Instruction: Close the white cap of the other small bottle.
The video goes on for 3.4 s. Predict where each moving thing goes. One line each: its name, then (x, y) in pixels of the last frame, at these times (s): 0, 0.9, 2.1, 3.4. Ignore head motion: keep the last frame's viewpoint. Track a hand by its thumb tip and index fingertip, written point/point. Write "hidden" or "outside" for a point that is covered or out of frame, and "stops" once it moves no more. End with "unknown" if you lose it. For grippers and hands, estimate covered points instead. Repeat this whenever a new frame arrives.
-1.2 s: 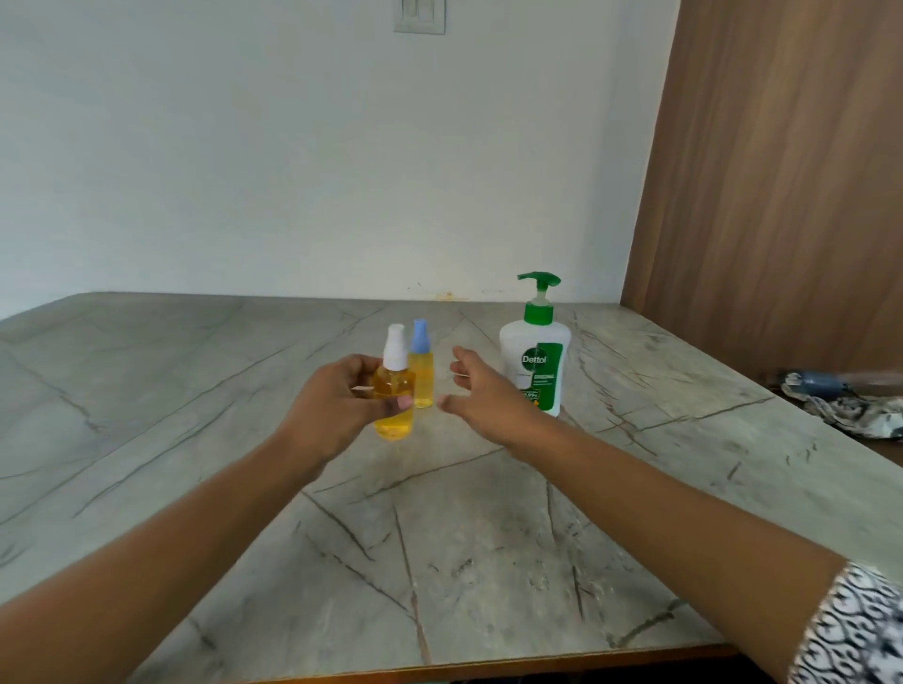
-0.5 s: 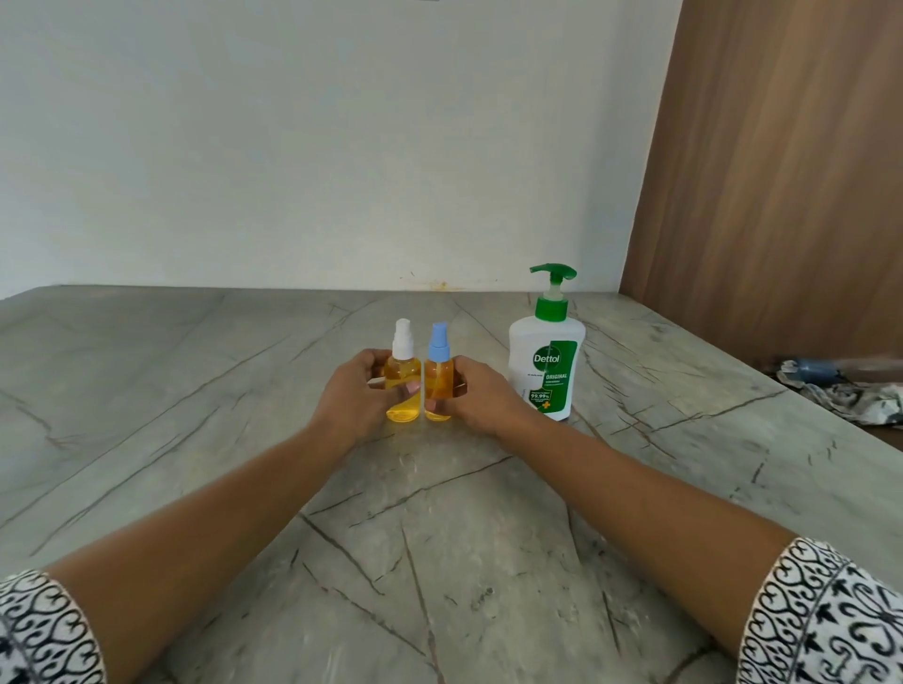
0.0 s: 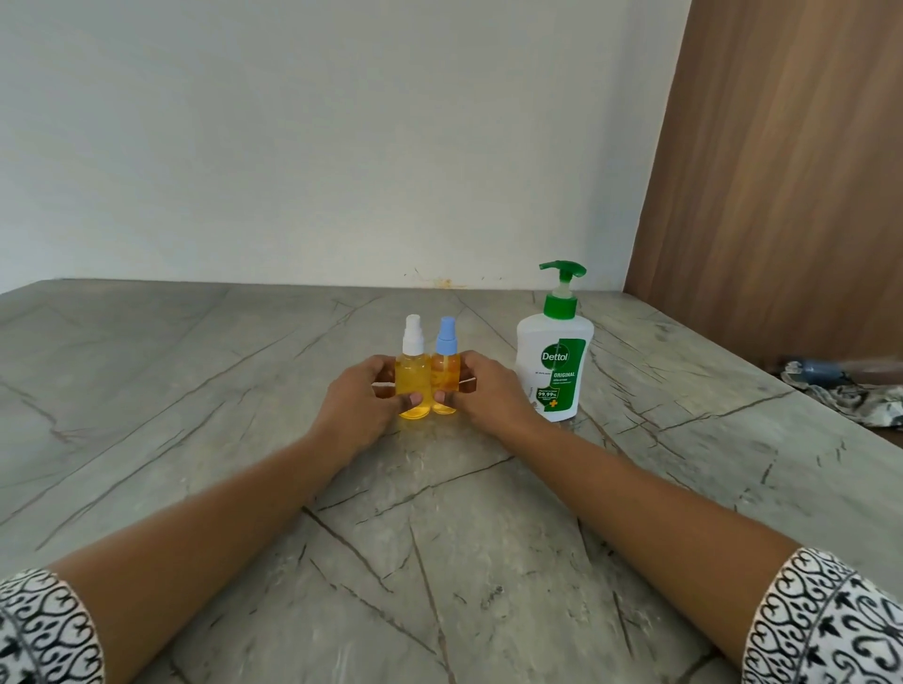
small yellow spray bottle with white top: (413, 371) (416, 335) stops
small yellow spray bottle with blue top: (446, 369) (443, 334) stops
white and green Dettol pump bottle: (555, 353) (555, 353) (555, 353) (505, 318)
left hand: (424, 393)/(407, 362) (421, 360)/(407, 335) (457, 442)/(424, 400) (451, 423)/(420, 387)
right hand: (432, 390)/(442, 364) (434, 354)/(444, 337) (558, 409)/(581, 353) (498, 368)/(494, 339)

